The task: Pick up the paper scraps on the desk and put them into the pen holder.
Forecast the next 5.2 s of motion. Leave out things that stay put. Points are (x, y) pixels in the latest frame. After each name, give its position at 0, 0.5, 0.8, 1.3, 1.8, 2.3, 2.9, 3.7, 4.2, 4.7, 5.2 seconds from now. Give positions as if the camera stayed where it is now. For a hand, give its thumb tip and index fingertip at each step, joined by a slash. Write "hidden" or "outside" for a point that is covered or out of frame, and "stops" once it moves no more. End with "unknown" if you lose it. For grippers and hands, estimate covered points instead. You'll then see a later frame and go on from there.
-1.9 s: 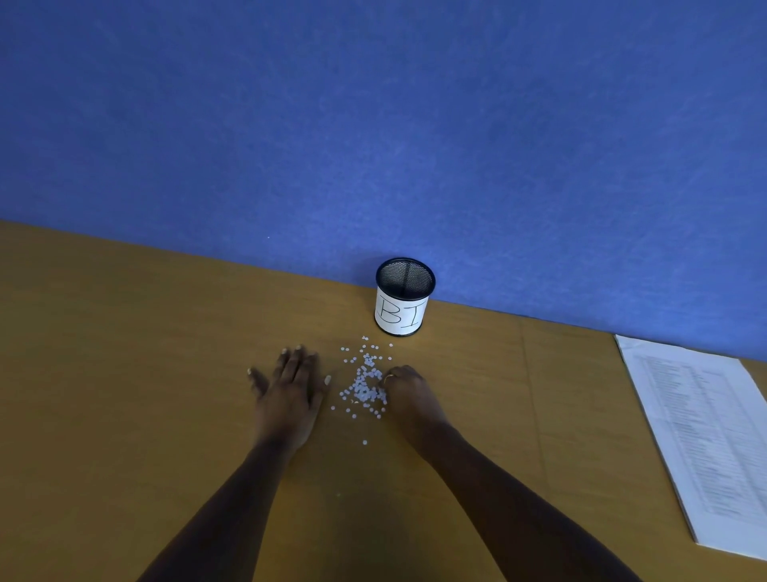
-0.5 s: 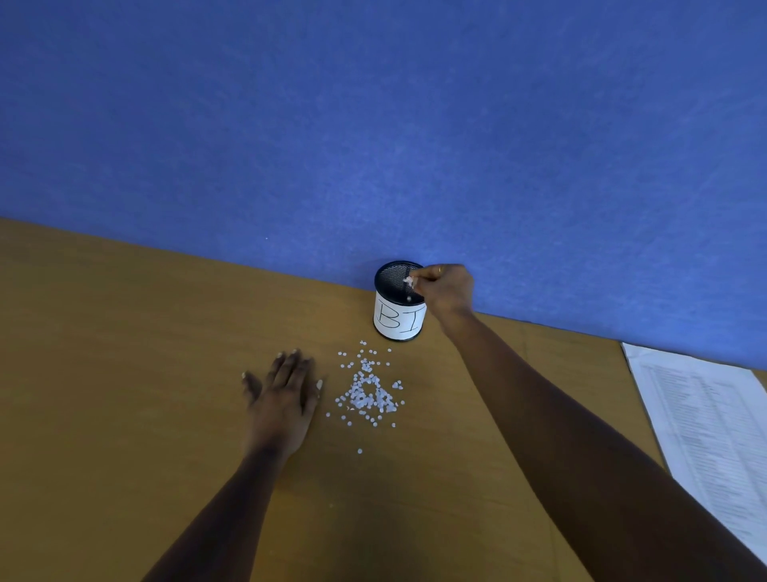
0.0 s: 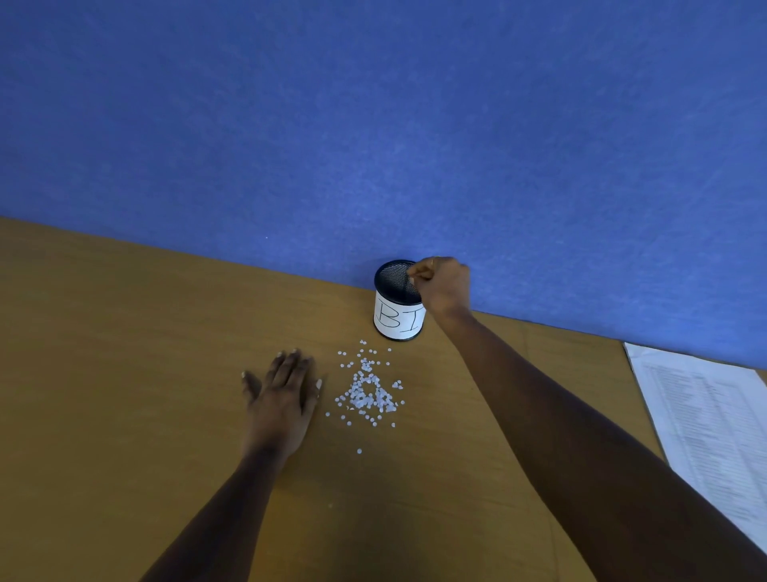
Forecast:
white paper scraps: (367, 394) (367, 394) (367, 394) (355, 398) (355, 397) (351, 395) (356, 396) (369, 398) stops
pinch of white paper scraps: hidden hidden hidden hidden hidden hidden hidden (370, 373) (406, 281) (405, 284) (404, 278)
right hand: (420, 276)/(411, 272) (379, 335)/(369, 330) (373, 363)/(363, 350) (354, 376)/(351, 355) (358, 380)/(364, 346) (366, 389)/(360, 364) (375, 387)/(366, 384) (371, 372)/(372, 367) (405, 282)/(405, 275) (416, 280)/(410, 272) (410, 278)/(404, 269)

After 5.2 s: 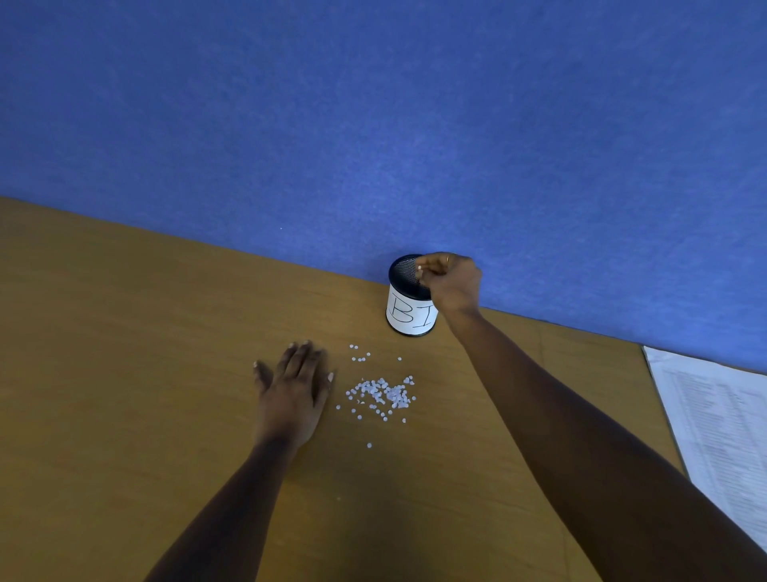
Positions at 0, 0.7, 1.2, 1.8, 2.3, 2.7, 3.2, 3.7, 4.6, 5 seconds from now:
white paper scraps: (381, 394) (381, 394) (381, 394) (362, 392) (358, 409) (377, 395) (355, 394) (357, 397) (374, 401) (374, 401)
pinch of white paper scraps: hidden hidden hidden hidden hidden hidden hidden hidden (383, 381) (403, 300)
right hand: (425, 273)/(419, 264) (435, 278)/(419, 273) (411, 353)/(390, 339) (370, 365)/(366, 339) (348, 383)/(344, 354) (391, 382)/(384, 369) (359, 416)/(367, 401) (374, 424)/(376, 440) (389, 378)/(386, 372) (398, 302)/(398, 298)

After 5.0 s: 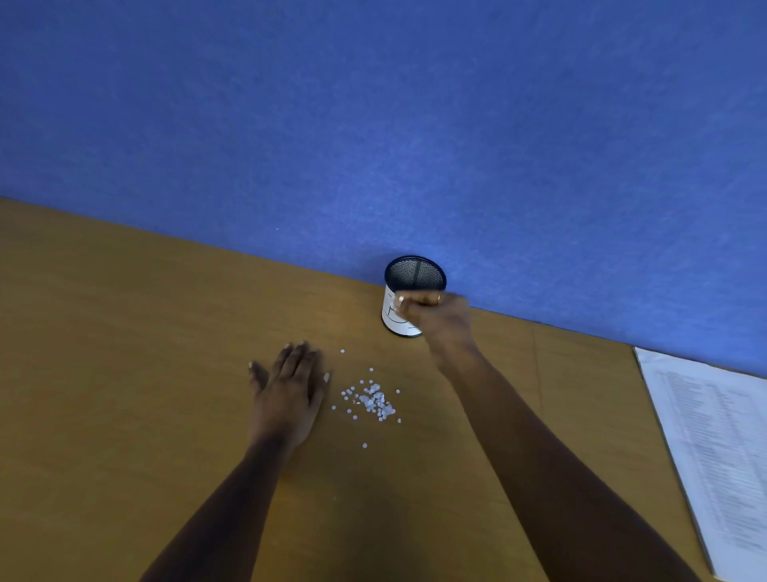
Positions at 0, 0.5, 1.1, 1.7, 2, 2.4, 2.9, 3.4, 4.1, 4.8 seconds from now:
white paper scraps: (374, 402) (374, 402) (374, 402) (374, 402) (374, 402) (374, 402) (374, 402) (347, 404) (373, 402) (354, 406)
pinch of white paper scraps: (399, 301) (426, 281) hidden hidden hidden hidden hidden hidden hidden hidden
right hand: (394, 302)/(394, 299) (444, 276)/(429, 270) (431, 270)/(419, 263) (422, 263)/(414, 269) (421, 276)/(415, 268) (384, 357)/(368, 351) (370, 376)/(350, 360) (356, 386)/(343, 359) (376, 433)/(390, 378) (374, 435)/(374, 447)

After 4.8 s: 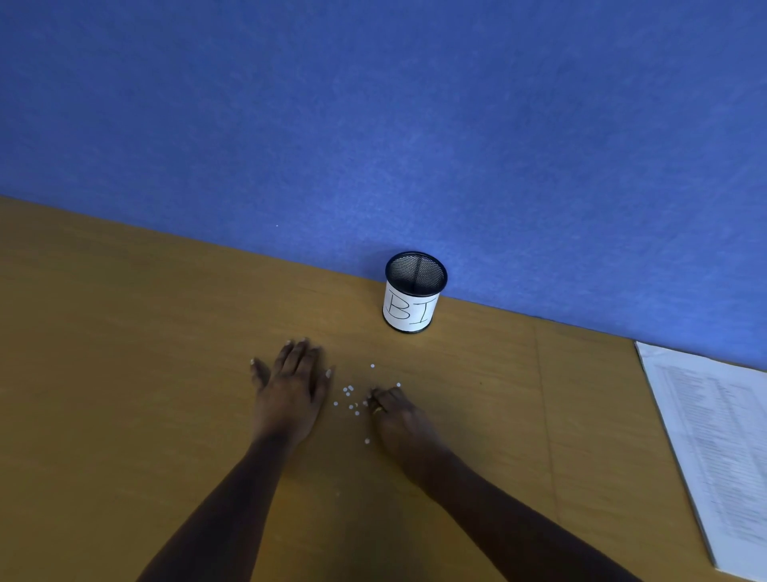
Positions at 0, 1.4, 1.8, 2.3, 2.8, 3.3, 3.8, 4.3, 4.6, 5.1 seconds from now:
white paper scraps: (356, 402) (377, 405) stops
right hand: (377, 430)/(376, 443) (422, 269)/(422, 267) (426, 272)/(423, 267) (431, 268)/(420, 261) (437, 277)/(420, 268) (412, 262)/(408, 262) (396, 384)/(378, 370) (365, 426)/(366, 394) (361, 420)/(366, 382) (388, 430)/(397, 398)

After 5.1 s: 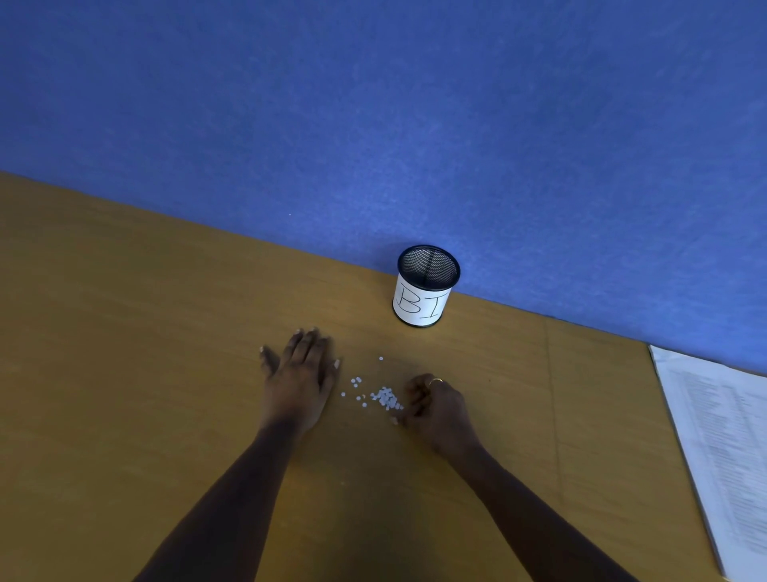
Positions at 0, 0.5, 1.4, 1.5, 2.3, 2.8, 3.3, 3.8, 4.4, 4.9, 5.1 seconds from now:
white paper scraps: (386, 398) (371, 382) (358, 392) (358, 392) (367, 391) (367, 391) (367, 391) (367, 391) (367, 391) (353, 388) hidden
pinch of white paper scraps: hidden hidden hidden hidden (386, 357) (433, 254) (431, 266) (432, 265) hidden hidden hidden
right hand: (394, 423)/(404, 391) (384, 383)/(383, 361) (366, 417)/(361, 428) (368, 418)/(364, 428) (384, 359)/(384, 352) (432, 257)/(433, 251) (438, 264)/(434, 255) (445, 263)/(436, 256) (412, 310)/(403, 306) (358, 402)/(366, 364) (350, 402)/(342, 368)

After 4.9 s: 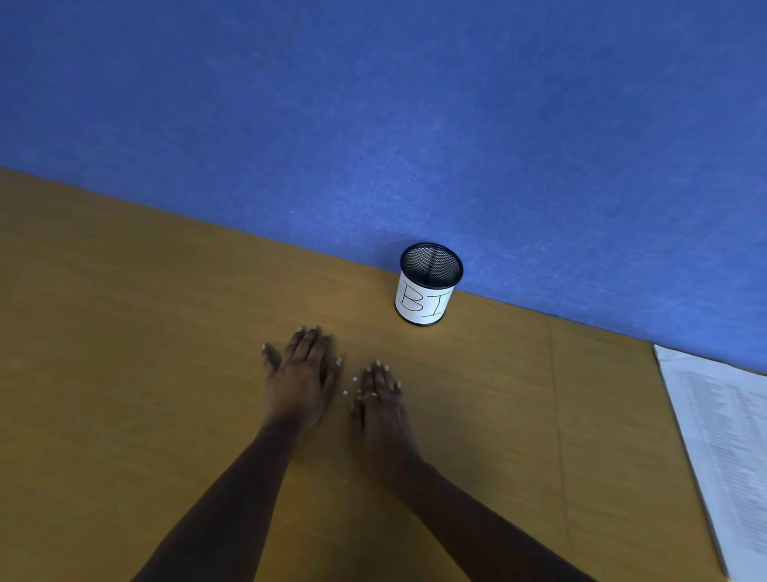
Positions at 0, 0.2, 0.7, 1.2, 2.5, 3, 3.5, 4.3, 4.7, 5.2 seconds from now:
white paper scraps: (355, 386) hidden hidden hidden (370, 398) stops
left hand: (339, 359)/(327, 333) (339, 358)/(326, 334) (339, 359)/(325, 334) (339, 360)/(325, 334) (337, 358)/(326, 337) (338, 358)/(325, 334) (338, 359)/(326, 331) (322, 346)/(320, 332) (279, 354)/(269, 339) (270, 362)/(252, 339)
right hand: (360, 400)/(368, 363) (352, 400)/(344, 366) (371, 412)/(359, 406) (370, 395)/(365, 394) (442, 259)/(436, 254) (444, 259)/(438, 256) (450, 263)/(436, 257) (452, 266)/(438, 257) (406, 338)/(392, 333) (305, 427)/(302, 425)

